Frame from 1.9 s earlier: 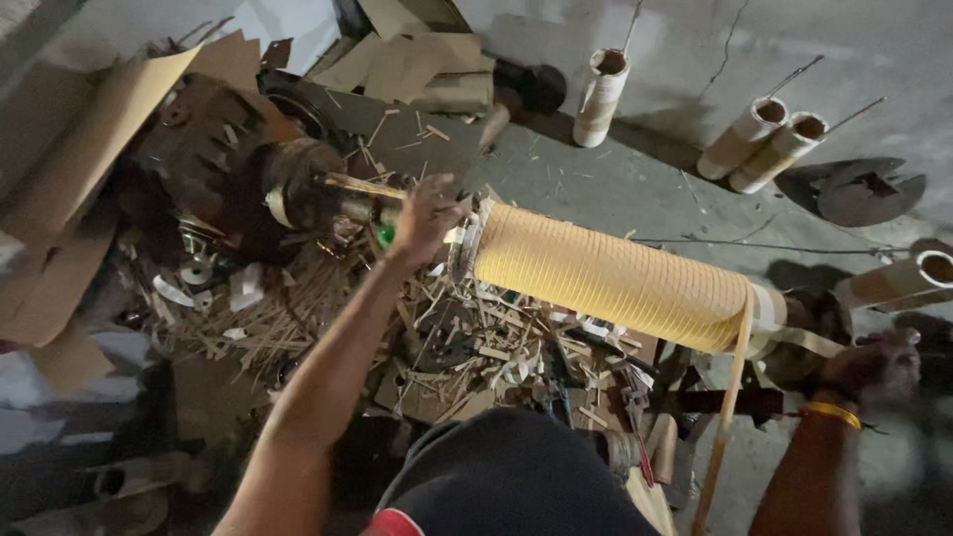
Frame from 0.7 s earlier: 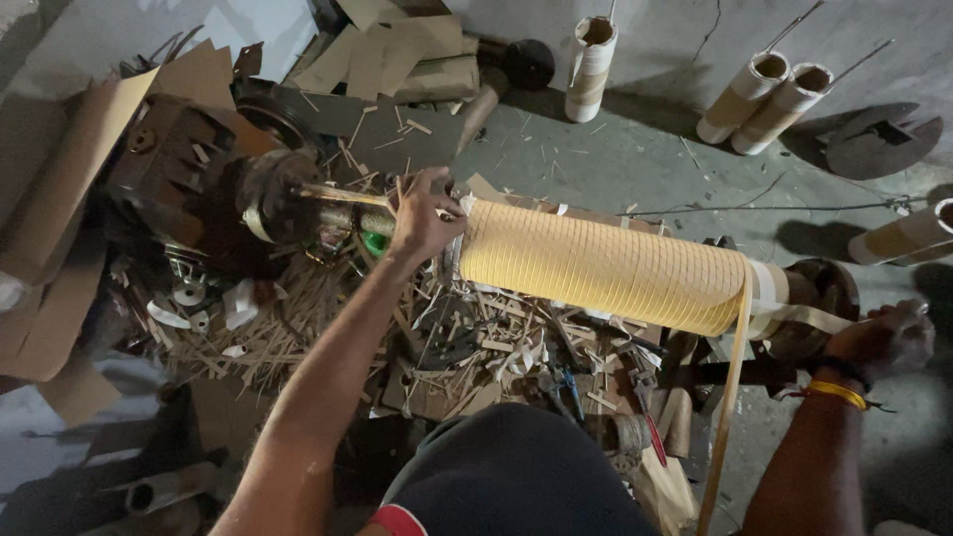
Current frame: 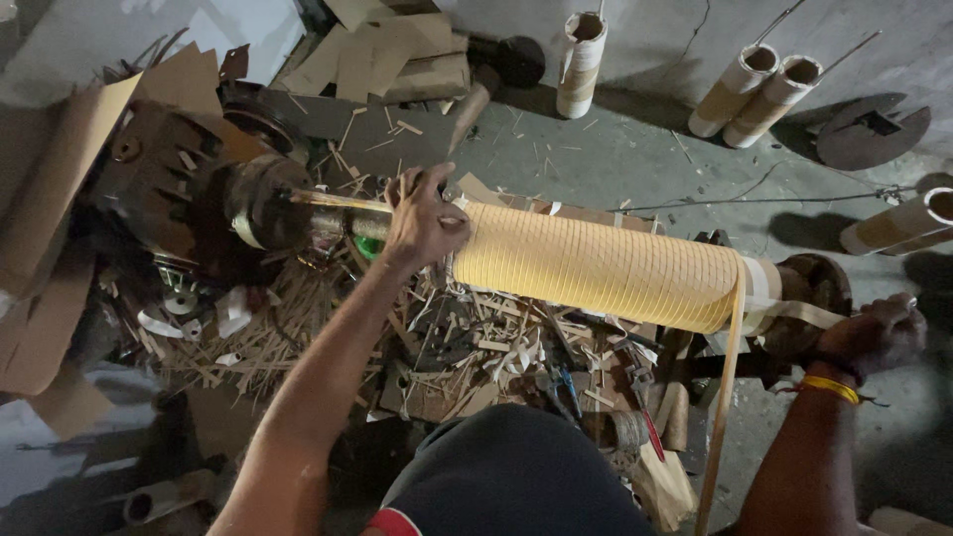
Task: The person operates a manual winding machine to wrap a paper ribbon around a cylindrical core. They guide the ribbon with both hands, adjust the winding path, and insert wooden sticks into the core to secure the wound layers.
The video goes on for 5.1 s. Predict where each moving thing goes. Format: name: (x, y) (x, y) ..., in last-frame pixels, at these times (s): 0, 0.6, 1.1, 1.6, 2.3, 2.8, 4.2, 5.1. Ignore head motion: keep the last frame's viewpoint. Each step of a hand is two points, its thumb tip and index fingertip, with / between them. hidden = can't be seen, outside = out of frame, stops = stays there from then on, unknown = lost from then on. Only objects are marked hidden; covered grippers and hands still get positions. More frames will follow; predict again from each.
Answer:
bunch of small wooden sticks: (429, 189) (433, 189) (436, 188) (441, 190) (451, 191) (459, 191) (482, 188) (499, 192)
left hand: (460, 233)/(459, 225) (470, 234)/(474, 227) (478, 229)/(472, 195) (485, 237)/(485, 230) (488, 239)/(496, 232) (499, 243)/(506, 227) (523, 242)/(527, 230) (530, 244)/(539, 239)

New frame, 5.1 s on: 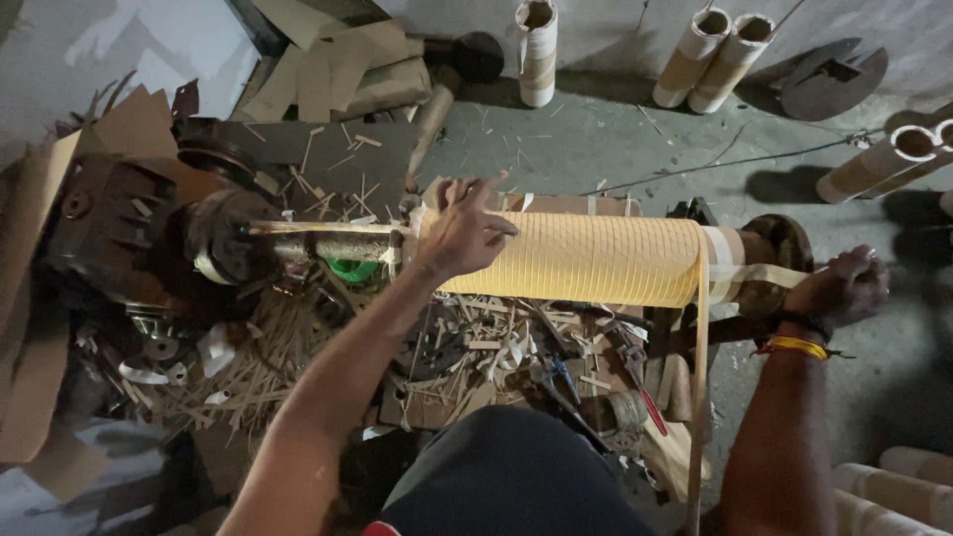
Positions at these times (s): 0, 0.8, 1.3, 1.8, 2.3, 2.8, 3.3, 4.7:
bunch of small wooden sticks: (463, 194) (478, 191) (486, 193) (493, 195) (503, 191) (510, 192) (512, 188) (535, 191)
left hand: (501, 241)/(509, 235) (516, 243)/(520, 237) (529, 242)/(532, 233) (537, 241)/(533, 238) (542, 241)/(542, 237) (548, 241)/(553, 234) (554, 236)/(547, 234) (577, 241)/(571, 236)
right hand: (871, 245)/(850, 253) (867, 250)/(842, 257) (868, 245)/(844, 256) (867, 247)/(843, 256) (861, 247)/(836, 256) (856, 249)/(830, 257) stops

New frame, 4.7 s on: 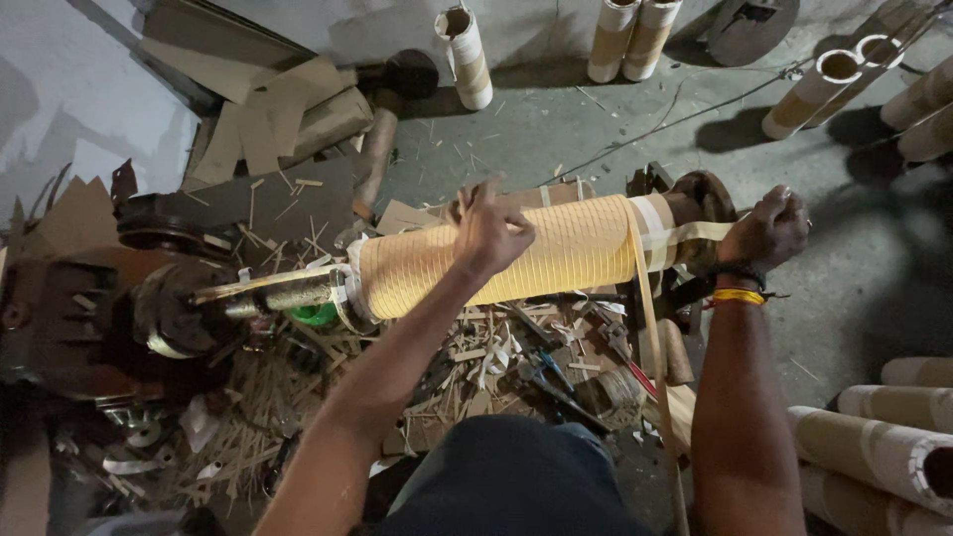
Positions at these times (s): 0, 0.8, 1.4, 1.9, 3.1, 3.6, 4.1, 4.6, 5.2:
bunch of small wooden sticks: (476, 198) (487, 197) (495, 193) (505, 186) (524, 181) (530, 181) (539, 178) (543, 177) (552, 176)
left hand: (528, 236)/(521, 233) (538, 235)/(539, 225) (549, 232)/(541, 230) (554, 229)/(552, 228) (573, 223)/(575, 213) (579, 219)/(572, 217) (580, 220)/(583, 216) (593, 217)/(594, 204) (608, 211)/(594, 209)
right hand: (784, 187)/(767, 197) (778, 188)/(765, 201) (777, 186)/(758, 204) (775, 190)/(759, 202) (770, 190)/(755, 199) (767, 190)/(748, 198) (762, 190)/(743, 205) (761, 190)/(743, 200) (762, 191)/(750, 197)

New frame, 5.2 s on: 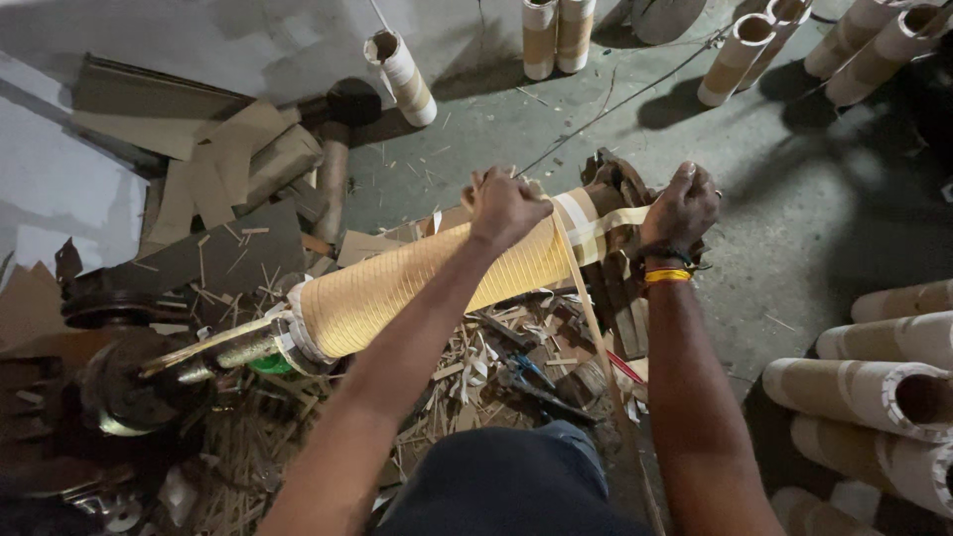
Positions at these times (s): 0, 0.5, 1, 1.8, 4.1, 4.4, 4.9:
paper-wrapped cylindrical coil: (435, 277) (435, 277) (404, 280) (404, 314) (437, 300) (434, 289) (434, 292)
long tan paper ribbon: (605, 363) (605, 363) (605, 353) (614, 397) (614, 397) (609, 381) (609, 375)
flat metal bar: hidden hidden (560, 397) (538, 403) (587, 216) (578, 223) (610, 227)
left hand: (548, 209)/(536, 210) (539, 233)/(531, 200) (449, 257)/(425, 224) (464, 244)/(453, 239) (573, 397)/(598, 404) (617, 437)/(651, 456) (622, 443)/(652, 465)
right hand: (689, 166)/(681, 172) (719, 155)/(698, 150) (605, 299)/(606, 287) (576, 401)/(580, 380) (591, 235)/(587, 248) (582, 243)/(577, 249) (595, 245)/(588, 254)

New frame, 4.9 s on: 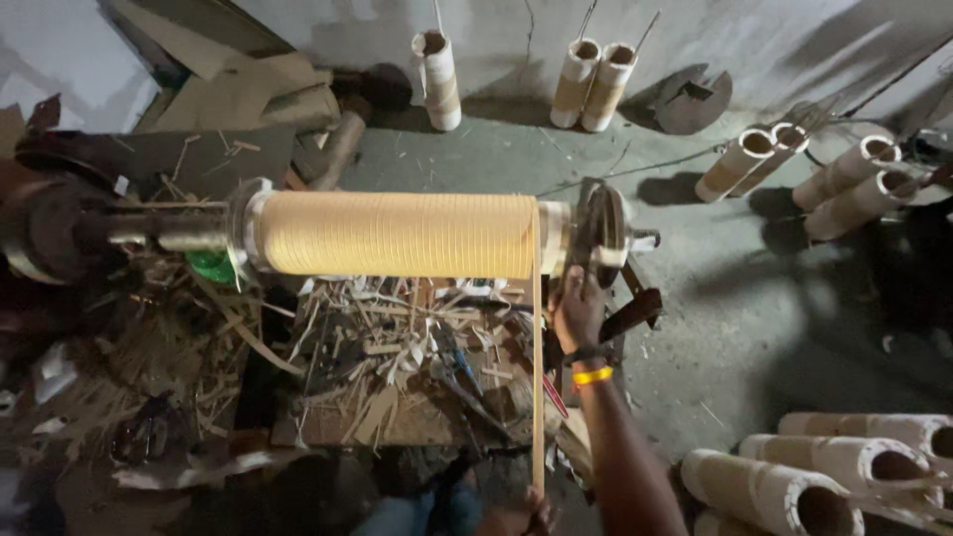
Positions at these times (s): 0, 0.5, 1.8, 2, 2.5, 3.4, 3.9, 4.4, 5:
paper-wrapped cylindrical coil: (399, 234) (399, 233) (412, 215) (413, 216) (410, 228) (409, 222) (415, 220) (414, 223) (410, 232)
long tan paper ribbon: (538, 360) (539, 367) (543, 344) (544, 345) (544, 351) (550, 338) (549, 322) (549, 332) (553, 341)
flat metal bar: (582, 238) (557, 230) (562, 217) (565, 215) (561, 223) (565, 213) (572, 213) (567, 216) (568, 222)
left hand: (532, 463)/(554, 492) (528, 463)/(547, 494) (543, 440)/(558, 475) (542, 442)/(555, 478) (547, 455)/(554, 495) (556, 442)/(559, 473) (564, 404)/(570, 434) (561, 426)/(564, 453) (558, 435)/(564, 463)
right hand: (565, 263)/(557, 272) (565, 256)/(561, 273) (578, 238)/(566, 248) (572, 238)/(563, 249) (568, 252)/(561, 270) (575, 240)/(569, 255) (570, 236)/(573, 239) (573, 247)/(567, 258) (574, 256)/(568, 277)

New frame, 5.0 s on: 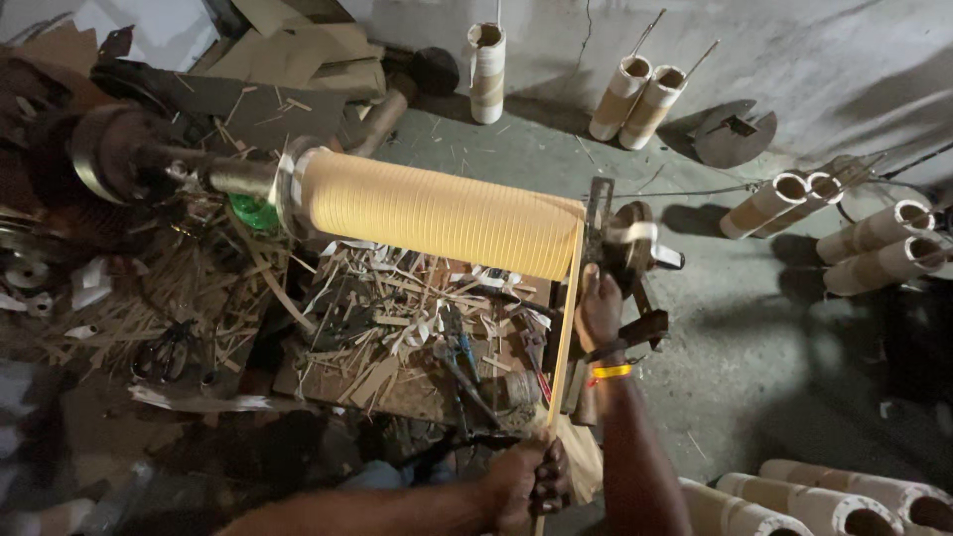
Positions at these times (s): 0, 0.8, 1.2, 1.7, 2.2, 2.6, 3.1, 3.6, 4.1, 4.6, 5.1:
paper-wrapped cylindrical coil: (442, 213) (452, 205) (449, 206) (449, 203) (465, 202) (454, 203) stops
long tan paper ribbon: (566, 335) (581, 327) (576, 329) (577, 332) (593, 311) (585, 322) (582, 322) (583, 324) (588, 315) (581, 324) (581, 319)
flat metal bar: (597, 229) (614, 217) (609, 214) (608, 218) (631, 209) (621, 217) (611, 219) stops
left hand: (548, 431)/(550, 459) (571, 423)/(563, 448) (559, 411)/(567, 440) (559, 408)/(565, 442) (580, 395)/(585, 418) (575, 397)/(579, 415) (572, 374)/(581, 396) (570, 397)/(572, 424) (575, 395)/(581, 417) (567, 385)/(573, 418) (566, 378)/(577, 405)
right hand: (595, 264)/(585, 284) (609, 254)/(603, 272) (600, 252)/(595, 261) (603, 253)/(598, 269) (615, 249)/(606, 259) (611, 256)/(605, 255) (605, 253)/(597, 261) (613, 262)/(602, 276) (603, 253)/(594, 262) (606, 249)/(604, 243) (602, 252)/(591, 261)

